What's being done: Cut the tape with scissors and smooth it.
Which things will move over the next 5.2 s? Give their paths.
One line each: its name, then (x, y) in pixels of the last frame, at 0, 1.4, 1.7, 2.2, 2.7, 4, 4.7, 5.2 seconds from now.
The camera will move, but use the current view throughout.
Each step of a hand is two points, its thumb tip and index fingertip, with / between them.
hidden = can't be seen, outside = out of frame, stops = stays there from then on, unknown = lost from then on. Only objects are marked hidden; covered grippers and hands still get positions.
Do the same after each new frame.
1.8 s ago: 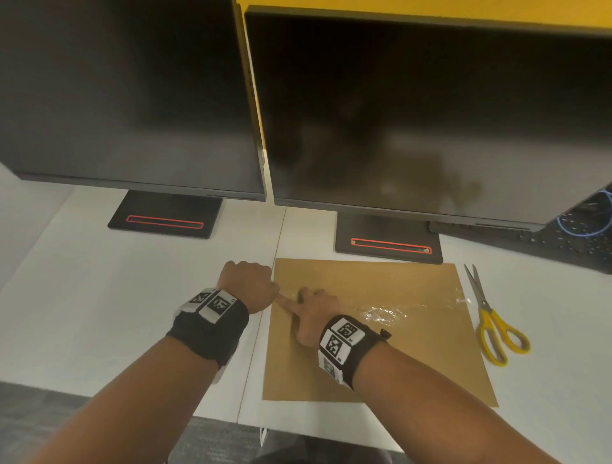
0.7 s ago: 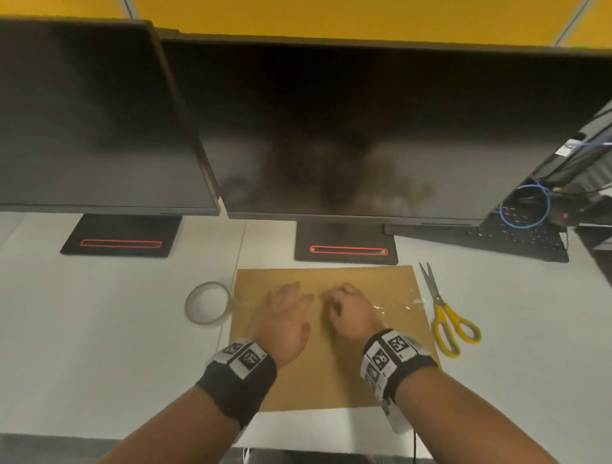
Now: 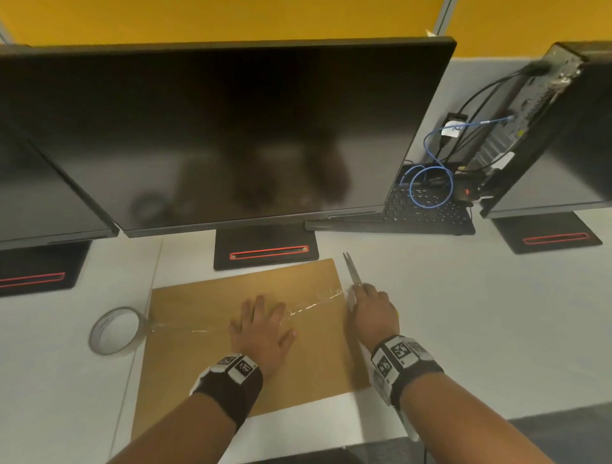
roll of clear tape: (118, 331) (116, 330) (130, 329) (128, 324) (128, 325) (129, 318) (128, 343) (124, 345)
yellow-handled scissors: (362, 295) (195, 326) (206, 328) (204, 327) (203, 330) (208, 330) (246, 355) (246, 369)
left hand: (295, 328)/(283, 301) (144, 311)/(146, 313) (141, 343)/(129, 328) (131, 335)/(133, 321) (148, 342)/(135, 324) (150, 340)/(136, 316) (138, 347)/(135, 332) (153, 351)/(144, 319)
right hand: (362, 303)/(355, 285) (204, 340)/(186, 317) (213, 340)/(196, 319) (214, 327)/(187, 316) (210, 332)/(186, 322) (208, 328)/(184, 320) (239, 369)/(218, 354) (250, 368)/(229, 361)

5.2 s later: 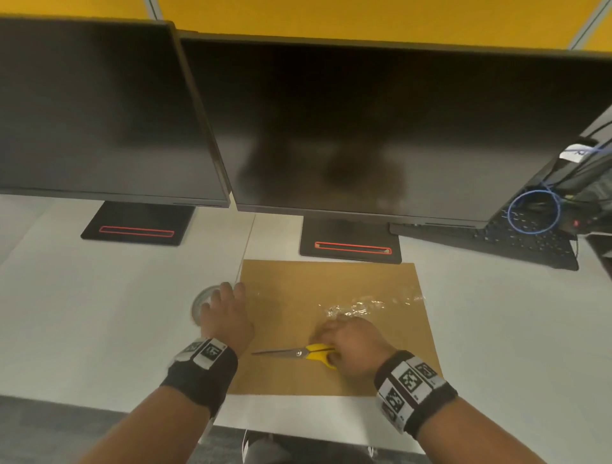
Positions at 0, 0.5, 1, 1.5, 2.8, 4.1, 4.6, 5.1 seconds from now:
roll of clear tape: (212, 305) (208, 309) (208, 309) (208, 309) (208, 309) (202, 307) (193, 330) (191, 333)
yellow-handled scissors: (308, 353) (310, 351) (310, 351) (310, 351) (310, 351) (303, 348) (314, 327) (319, 323)
left hand: (245, 316)/(240, 285) (356, 336)/(342, 304) (353, 339)/(339, 305) (351, 335)/(337, 301) (286, 313)/(280, 291) (224, 320)/(215, 291) (208, 346)/(211, 330) (260, 331)/(259, 297)
right hand: (330, 352)/(310, 342) (347, 327)/(340, 304) (373, 322)/(386, 292) (376, 315)/(386, 280) (317, 327)/(317, 310) (304, 359)/(303, 341) (308, 335)/(313, 326) (312, 331)/(318, 321)

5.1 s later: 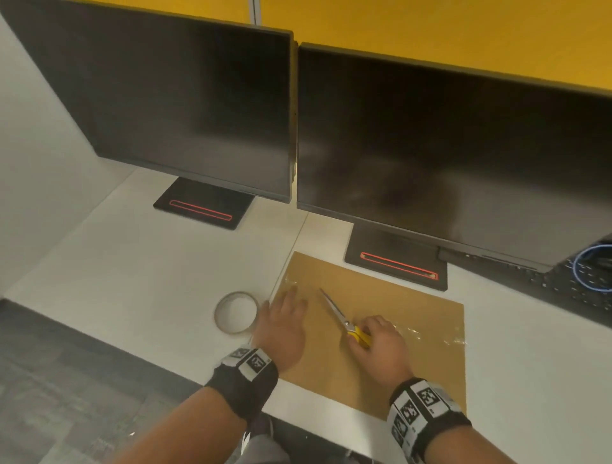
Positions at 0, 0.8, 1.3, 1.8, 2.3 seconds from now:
yellow-handled scissors: (353, 331) (486, 385) (493, 400) stops
left hand: (299, 324)/(303, 293) (401, 357)/(392, 319) (399, 357)/(390, 318) (360, 360)/(362, 338) (360, 351)/(326, 290)
right hand: (348, 336)/(354, 328) (482, 385)/(491, 396) (486, 398)/(500, 406) (385, 348)/(378, 321) (381, 351)/(424, 319)

